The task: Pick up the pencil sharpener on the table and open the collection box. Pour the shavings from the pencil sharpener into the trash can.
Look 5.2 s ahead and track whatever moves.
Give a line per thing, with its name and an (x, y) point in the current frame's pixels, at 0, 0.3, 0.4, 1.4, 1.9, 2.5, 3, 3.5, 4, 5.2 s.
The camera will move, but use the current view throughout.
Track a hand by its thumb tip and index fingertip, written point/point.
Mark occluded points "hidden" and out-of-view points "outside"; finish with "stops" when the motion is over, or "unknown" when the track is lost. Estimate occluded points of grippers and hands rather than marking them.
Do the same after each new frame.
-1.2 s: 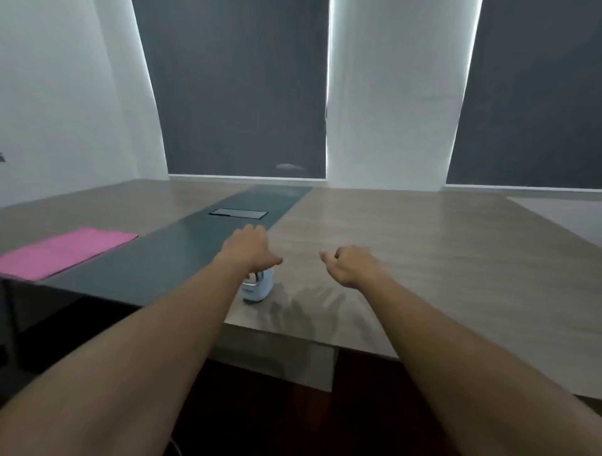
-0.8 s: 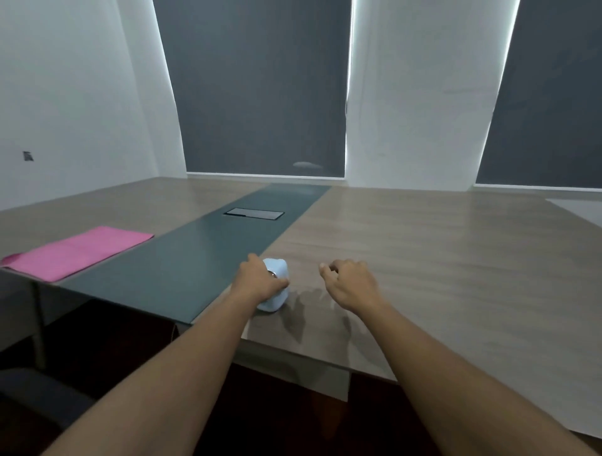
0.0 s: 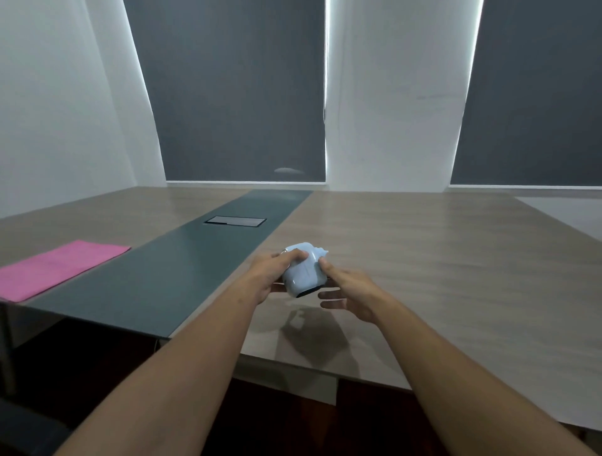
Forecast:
light blue pencil sharpener: (304, 270) (328, 267) (339, 267) (368, 288) stops
small translucent shavings collection box: hidden hidden hidden (453, 299) outside outside outside outside outside outside
left hand: (307, 256)/(300, 258) (332, 253)/(326, 253) (343, 256)/(336, 255) (391, 272)/(359, 255) outside outside outside outside outside outside
right hand: (318, 259)/(313, 277) (344, 263)/(337, 268) (357, 264)/(350, 268) (471, 306)/(465, 291) outside outside outside outside outside outside

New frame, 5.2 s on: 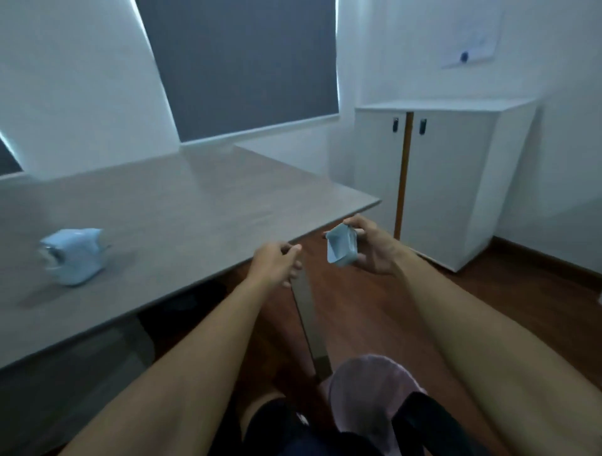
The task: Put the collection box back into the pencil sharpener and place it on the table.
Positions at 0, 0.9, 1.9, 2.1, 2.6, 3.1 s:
light blue pencil sharpener: (73, 256) (74, 256) (84, 248) (89, 240) (34, 263) outside
small translucent shavings collection box: (341, 244) (119, 214) (107, 235) hidden hidden hidden
left hand: (299, 247)/(302, 257) (53, 240)/(18, 239) (48, 226)/(51, 246) (53, 220)/(54, 241) (9, 243)/outside outside
right hand: (343, 225)/(328, 240) (114, 194)/(120, 204) (100, 219)/(104, 233) (87, 219)/(100, 236) (52, 233)/(41, 255) (0, 260)/(4, 279)

